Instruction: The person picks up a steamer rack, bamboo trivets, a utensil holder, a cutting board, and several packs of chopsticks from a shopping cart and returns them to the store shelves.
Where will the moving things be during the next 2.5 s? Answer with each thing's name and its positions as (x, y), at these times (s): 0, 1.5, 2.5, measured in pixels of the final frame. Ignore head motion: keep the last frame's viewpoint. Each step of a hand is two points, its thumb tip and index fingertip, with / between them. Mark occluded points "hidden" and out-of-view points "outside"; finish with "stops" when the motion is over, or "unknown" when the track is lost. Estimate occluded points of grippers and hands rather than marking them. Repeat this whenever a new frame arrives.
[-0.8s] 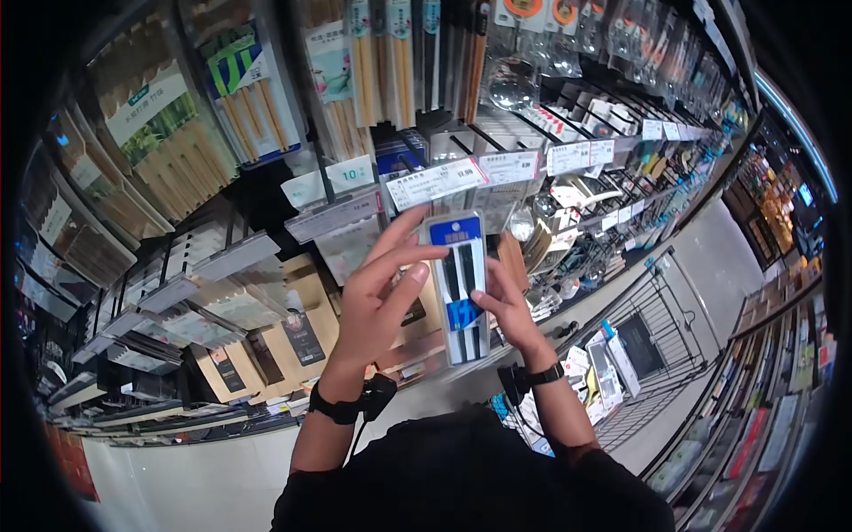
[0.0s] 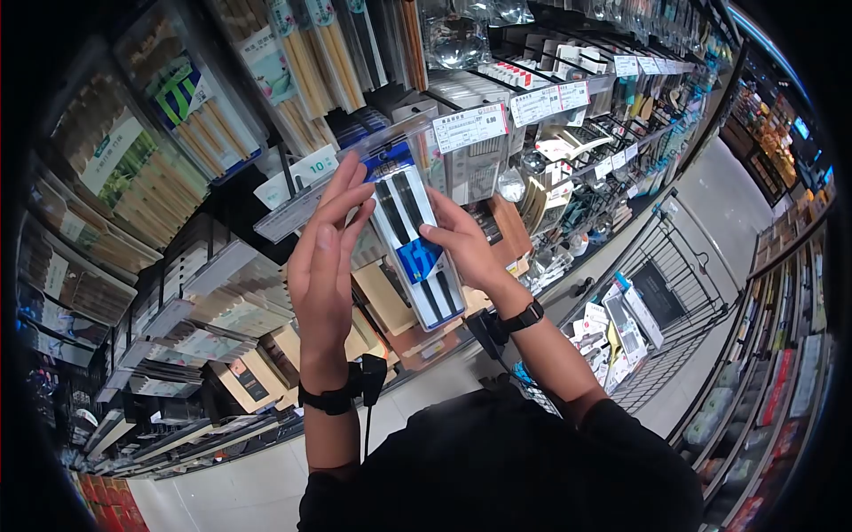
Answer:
blue pack of black chopsticks: (413, 243) (370, 206) (370, 206)
wire shopping cart: (626, 313) (625, 340) (615, 348)
left hand: (319, 222)/(366, 185) (397, 419)/(396, 416) (410, 435)/(407, 438)
right hand: (423, 230)/(418, 190) (560, 418)/(560, 423) (615, 340)/(633, 332)

